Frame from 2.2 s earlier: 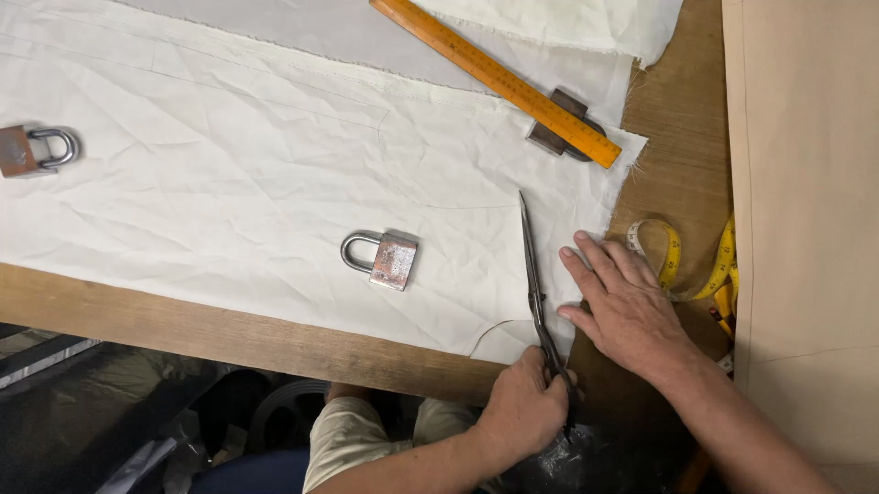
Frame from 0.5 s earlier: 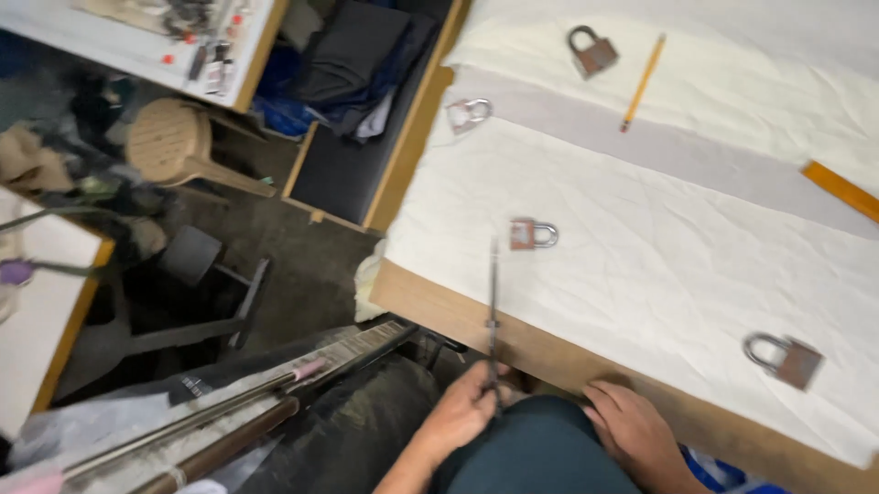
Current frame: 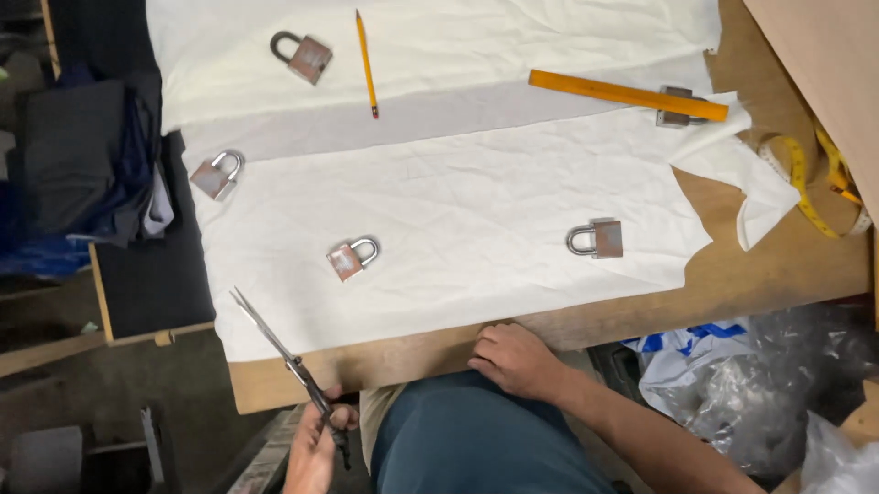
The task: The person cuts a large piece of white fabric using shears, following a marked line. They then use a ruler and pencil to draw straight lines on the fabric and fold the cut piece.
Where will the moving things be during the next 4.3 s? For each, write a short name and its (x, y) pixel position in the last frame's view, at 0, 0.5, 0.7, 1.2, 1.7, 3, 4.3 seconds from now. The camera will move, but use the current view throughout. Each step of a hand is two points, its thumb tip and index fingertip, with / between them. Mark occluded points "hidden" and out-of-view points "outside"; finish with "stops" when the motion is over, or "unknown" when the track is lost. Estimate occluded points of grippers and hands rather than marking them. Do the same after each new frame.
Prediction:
large metal shears: (295, 365) (265, 348) (260, 378) (269, 420) (279, 422) (285, 398) (270, 362)
left hand: (336, 412)/(340, 391) (286, 407)/(297, 386) (277, 434)/(287, 417) (269, 488)/outside (280, 483)/(267, 492) (281, 460)/(293, 454) (267, 424)/(273, 427)
right hand: (469, 364)/(483, 363) (340, 336)/(332, 303) (309, 324)/(295, 276) (313, 325)/(301, 272) (314, 326)/(301, 272) (310, 327)/(296, 272) (307, 325)/(292, 273)

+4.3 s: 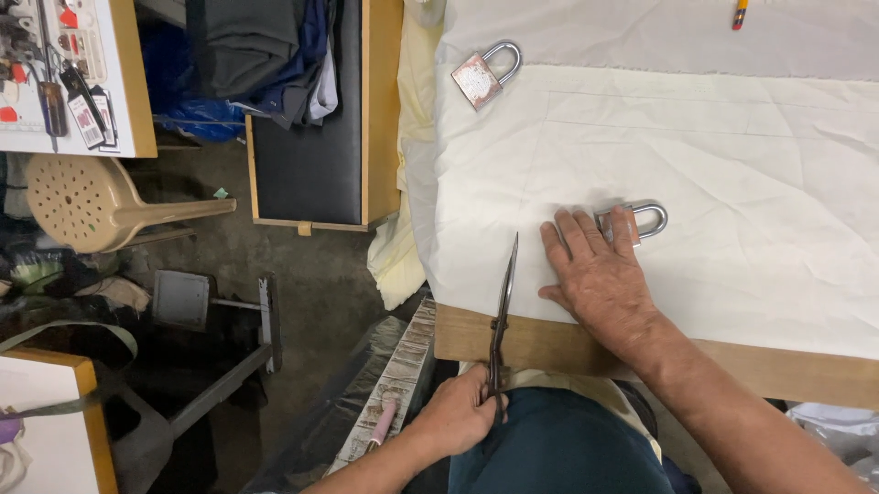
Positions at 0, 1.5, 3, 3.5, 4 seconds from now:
large metal shears: (500, 324) (507, 272) (516, 216) (515, 211) (538, 188)
left hand: (499, 396)/(502, 399) (505, 345)/(517, 346) (505, 289)/(510, 291) (497, 285)/(512, 289) (535, 262)/(545, 267)

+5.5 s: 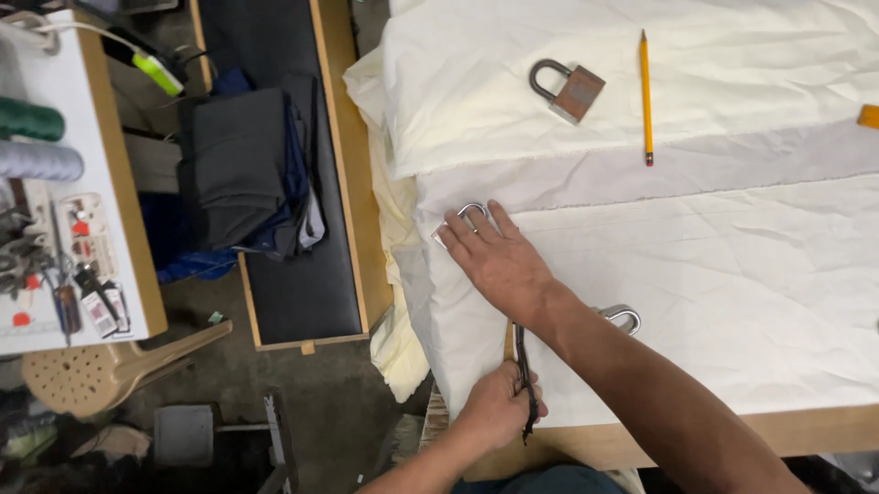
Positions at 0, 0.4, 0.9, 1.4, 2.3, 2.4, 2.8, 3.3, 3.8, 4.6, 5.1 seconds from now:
large metal shears: (522, 360) (514, 321) (455, 281) (445, 239) (445, 234) (445, 232) (446, 232) (456, 233) (469, 234) (504, 234) (521, 234)
left hand: (525, 389)/(536, 387) (521, 392)/(531, 389) (413, 339)/(413, 353) (382, 272)/(367, 269) (383, 262)/(370, 260) (384, 263)/(371, 260) (383, 260)/(373, 256) (396, 260)/(386, 251) (410, 262)/(399, 249) (443, 263)/(433, 249) (461, 264)/(452, 247)
right hand: (492, 261)/(445, 230) (533, 291)/(535, 242) (532, 294)/(532, 239) (533, 292)/(535, 239) (534, 289)/(542, 232) (534, 288)/(544, 233) (534, 290)/(547, 236) (533, 291)/(547, 237) (534, 290)/(549, 238) stops

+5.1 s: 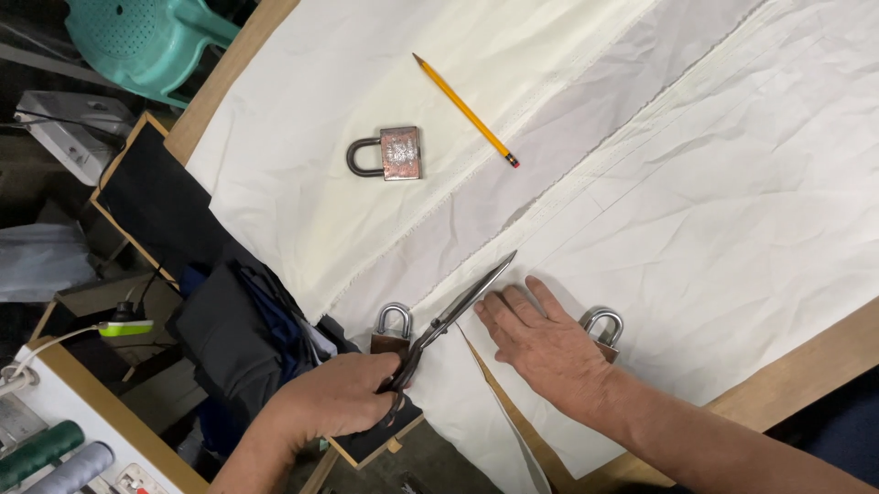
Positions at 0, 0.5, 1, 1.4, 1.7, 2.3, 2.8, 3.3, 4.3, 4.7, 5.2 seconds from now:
large metal shears: (438, 325) (453, 311) (460, 304) (471, 294) (487, 280) (503, 263) (520, 250) (541, 238) (553, 220) (558, 217) (582, 198)
left hand: (396, 399)/(374, 394) (408, 380)/(394, 384) (413, 373)/(400, 376) (424, 359)/(418, 366) (439, 345)/(438, 353) (456, 325)/(453, 336) (468, 309)/(476, 320) (490, 301)/(491, 312) (494, 280)/(485, 282) (504, 278)/(492, 281) (526, 260)/(515, 263)
right hand: (497, 352)/(480, 304) (496, 352)/(479, 303) (493, 358)/(481, 308) (601, 263)/(621, 200) (600, 263)/(621, 198) (600, 262)/(624, 197) (601, 262)/(625, 198) (602, 267)/(623, 199) (672, 218)/(691, 148) stops

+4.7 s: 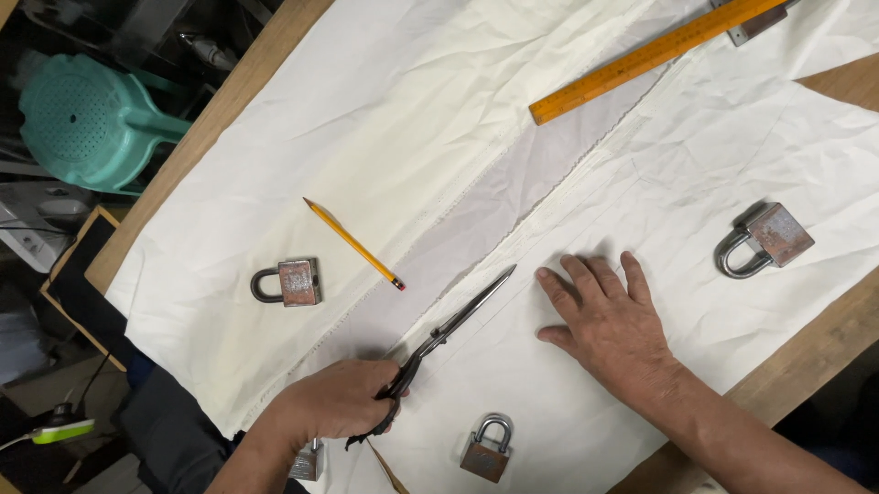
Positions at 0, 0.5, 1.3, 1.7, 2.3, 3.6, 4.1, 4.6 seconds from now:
large metal shears: (437, 336) (455, 320) (478, 298) (498, 282) (517, 264) (571, 220) (598, 220) (591, 220)
left hand: (384, 403)/(375, 404) (401, 386)/(394, 387) (425, 361)/(430, 368) (448, 345)/(448, 353) (468, 325)/(471, 336) (527, 279)/(528, 288) (558, 281)/(569, 301) (560, 304)/(531, 307)
right hand: (540, 330)/(545, 272) (540, 330)/(546, 271) (590, 269)/(613, 205) (592, 268)/(615, 204) (615, 240)/(645, 176) (620, 241)/(648, 173) (622, 250)/(647, 175) (636, 299)/(649, 232)

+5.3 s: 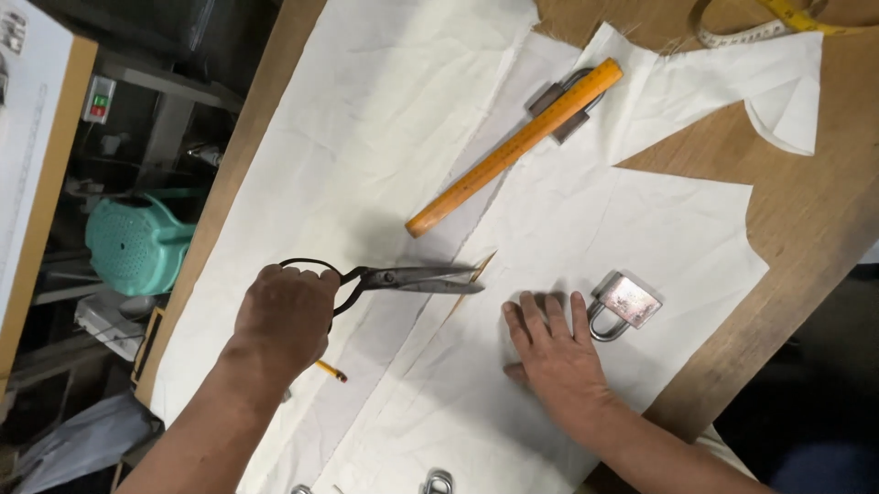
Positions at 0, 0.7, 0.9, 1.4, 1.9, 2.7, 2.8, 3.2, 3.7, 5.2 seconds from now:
large metal shears: (387, 279) (423, 232) (430, 219) (434, 218) (439, 214) (446, 209) (446, 209) (418, 243) (416, 255) (430, 260)
left hand: (301, 313)/(315, 303) (327, 229)/(355, 228) (333, 217)/(360, 215) (332, 223)/(361, 217) (344, 215)/(366, 211) (348, 198)/(361, 214) (340, 199)/(357, 221) (316, 249)/(346, 248) (318, 267)/(346, 267) (335, 276)/(360, 273)

